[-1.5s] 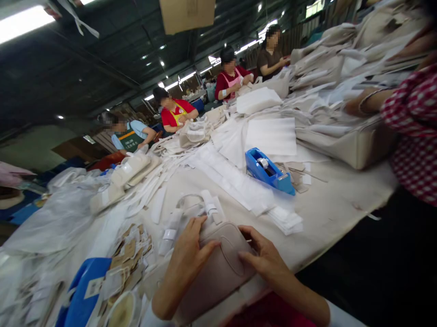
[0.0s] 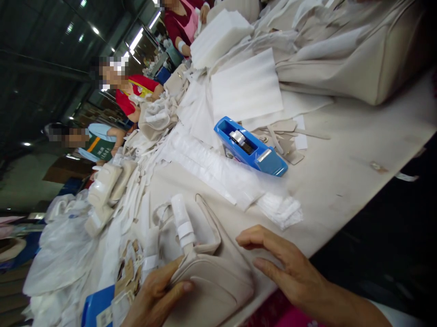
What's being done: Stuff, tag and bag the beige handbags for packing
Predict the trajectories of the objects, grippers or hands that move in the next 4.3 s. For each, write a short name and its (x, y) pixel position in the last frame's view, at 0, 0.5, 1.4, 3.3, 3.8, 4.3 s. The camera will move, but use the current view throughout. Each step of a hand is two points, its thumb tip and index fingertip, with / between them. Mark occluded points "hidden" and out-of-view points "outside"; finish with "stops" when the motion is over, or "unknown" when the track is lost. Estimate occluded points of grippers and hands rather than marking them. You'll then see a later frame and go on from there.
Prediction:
beige handbag: (208, 280) (208, 281) (179, 326) hidden outside outside
left hand: (195, 279)/(200, 272) (197, 282)/(196, 286) (173, 285)/(190, 272) outside outside outside/(138, 311)
right hand: (255, 259)/(239, 247) (232, 268)/(223, 286) (213, 281)/(201, 260) unknown

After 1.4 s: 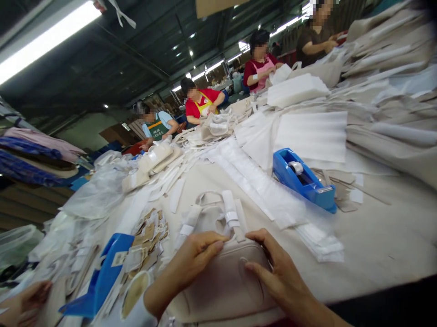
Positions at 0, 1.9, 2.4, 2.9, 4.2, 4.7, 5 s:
beige handbag: (220, 277) hidden (182, 284) (185, 281) (219, 283) (228, 285) (218, 274)
left hand: (227, 244)/(234, 245) (162, 310)/(152, 294) (175, 303)/(179, 285) (171, 281)/(167, 259) (182, 267)/(185, 265) (210, 267)/(215, 247) (202, 268)/(207, 248)

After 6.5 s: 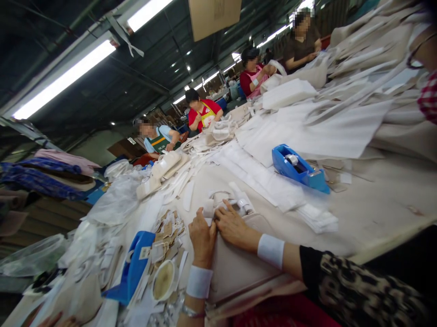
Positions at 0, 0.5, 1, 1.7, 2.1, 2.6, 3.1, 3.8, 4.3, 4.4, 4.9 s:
beige handbag: (240, 256) (234, 255) (238, 257) (245, 257) (248, 251) (245, 239) (241, 229) stops
brown hang tag with string: hidden hidden hidden hidden hidden hidden hidden (165, 235) (200, 170) (207, 165) (221, 170)
left hand: (211, 221)/(203, 210) (206, 214)/(206, 216) (202, 224)/(206, 220) (233, 238)/(233, 234) (230, 239)/(232, 233) (213, 182)/(215, 175) (222, 183)/(223, 176) (221, 176)/(220, 172) (204, 173)/(208, 173) (200, 175)/(205, 175) (223, 172)/(223, 174)
right hand: (218, 225)/(216, 224) (219, 223)/(216, 224) (219, 221)/(210, 216) (228, 211)/(218, 206) (233, 223)/(220, 217) (235, 224)/(226, 223) (187, 222)/(186, 224) (162, 228)/(161, 230) unknown

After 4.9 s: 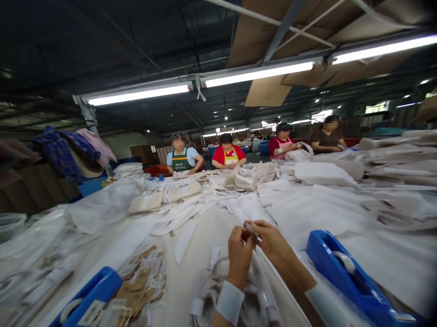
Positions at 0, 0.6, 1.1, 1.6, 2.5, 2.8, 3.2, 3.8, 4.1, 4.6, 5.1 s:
brown hang tag with string: (252, 233) (267, 241) (263, 240) (255, 239) (246, 239) (247, 247) (254, 253) (251, 260) (255, 256) (261, 246) (261, 236)
left hand: (251, 235)/(251, 239) (253, 230)/(253, 227) (251, 227)/(250, 237) (246, 223)/(244, 227) (243, 220)/(242, 228) (244, 220)/(241, 227) (245, 222)/(245, 229) (242, 219)/(240, 226) (243, 220)/(240, 226) (232, 221)/(229, 227) (234, 271)/(239, 275)
right hand: (253, 224)/(256, 226) (262, 226)/(264, 226) (265, 228)/(267, 225) (261, 219)/(259, 225) (252, 241)/(253, 240) (253, 257)/(245, 247) (246, 232)/(238, 226) (247, 230)/(237, 230) (245, 239)/(242, 238) (251, 226)/(250, 229) (249, 223)/(251, 229)

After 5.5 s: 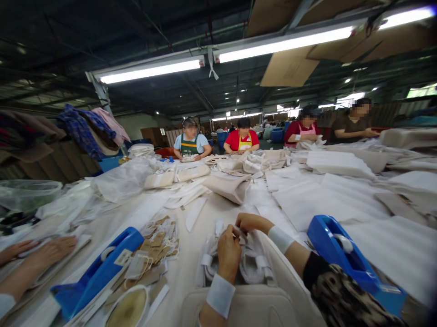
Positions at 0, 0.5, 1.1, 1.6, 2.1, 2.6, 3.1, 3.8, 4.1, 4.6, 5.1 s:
beige handbag: (247, 304) (247, 304) (247, 304) (247, 304) (247, 304) (247, 304) (247, 304) outside outside outside outside
brown hang tag with string: (254, 223) (242, 234) (254, 230) (243, 228) (235, 230) (247, 240) (253, 244) hidden hidden hidden hidden
left hand: (235, 242)/(240, 237) (237, 240)/(239, 235) (235, 228)/(232, 227) (229, 225)/(226, 222) (238, 231)/(234, 225) (236, 228)/(242, 226) (247, 242)/(256, 243) (229, 228)/(230, 222) (234, 231)/(239, 227) (235, 269)/(249, 266) (237, 283)/(246, 269)
right hand: (233, 230)/(239, 232) (246, 232)/(243, 235) (254, 229)/(247, 221) (251, 230)/(252, 231) (244, 236)/(245, 237) (253, 239)/(251, 244) (259, 244)/(251, 244) (240, 299)/(230, 302) (239, 321)/(224, 311) (236, 319)/(229, 322) outside/(227, 320)

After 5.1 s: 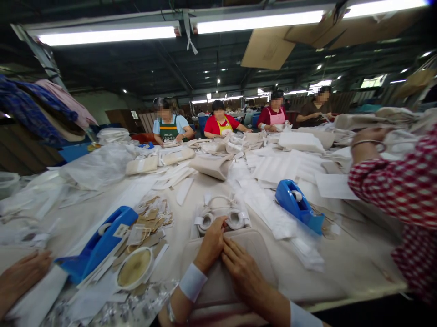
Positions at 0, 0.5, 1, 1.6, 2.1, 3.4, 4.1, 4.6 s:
beige handbag: (227, 263) (225, 264) (224, 262) (224, 251) (222, 249) (222, 241) (223, 235) (224, 251)
white foam strip: hidden hidden hidden hidden hidden (265, 211) (250, 210) (273, 220)
left hand: (222, 230)/(228, 220) (227, 230)/(229, 234) (223, 230)/(228, 231) (221, 204)/(226, 204) (221, 207)/(225, 206) (220, 207)/(226, 205) (227, 205)/(231, 194) (228, 208)/(236, 204)

